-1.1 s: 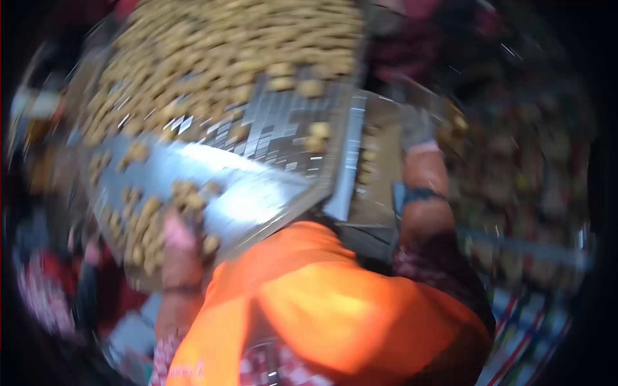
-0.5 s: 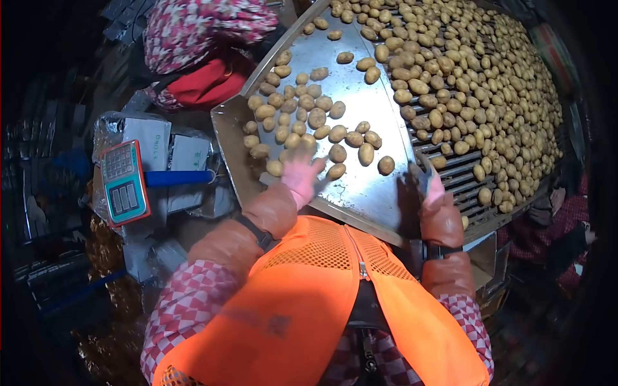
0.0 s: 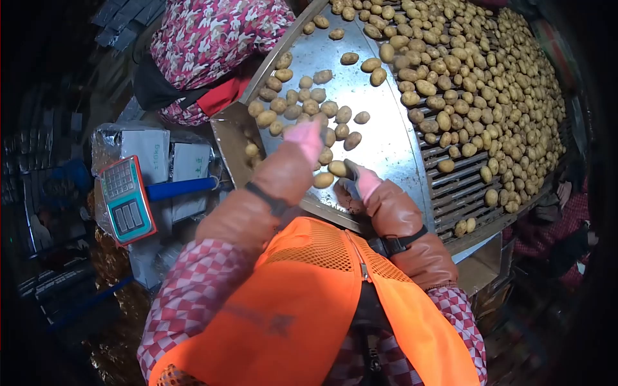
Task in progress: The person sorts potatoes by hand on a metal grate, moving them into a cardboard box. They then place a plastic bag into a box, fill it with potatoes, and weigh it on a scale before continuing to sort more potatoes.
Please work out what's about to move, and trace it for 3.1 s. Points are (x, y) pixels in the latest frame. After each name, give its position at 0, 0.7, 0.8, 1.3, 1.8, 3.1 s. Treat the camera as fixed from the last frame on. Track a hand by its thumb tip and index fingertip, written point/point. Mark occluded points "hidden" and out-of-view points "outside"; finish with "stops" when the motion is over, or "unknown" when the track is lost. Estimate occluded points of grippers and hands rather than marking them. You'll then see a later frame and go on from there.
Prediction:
round brown potato: (383, 171) (362, 170) (371, 176) (383, 186) (440, 233) hidden
oval brown potato: hidden (348, 148) (348, 148) (348, 148) (441, 216) hidden
small pile of potatoes: (301, 111) (295, 123) (307, 129) (318, 137) (311, 144) (319, 132)
left hand: (315, 135)/(320, 123) (319, 94)/(317, 88) (298, 70)/(300, 59) (324, 101)/(313, 89) (336, 138)/(336, 119) (377, 151)/(377, 140)
right hand: (344, 178)/(345, 162) (358, 151)/(344, 142) (365, 160)/(354, 151) (372, 184)/(377, 151) (451, 214)/(442, 205) (399, 182)/(391, 173)

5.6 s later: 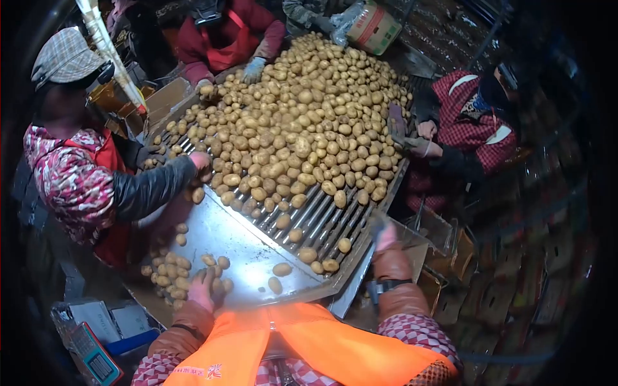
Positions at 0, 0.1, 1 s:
right hand: (381, 212)/(375, 209) (332, 228)/(344, 215) (251, 214)/(255, 213)

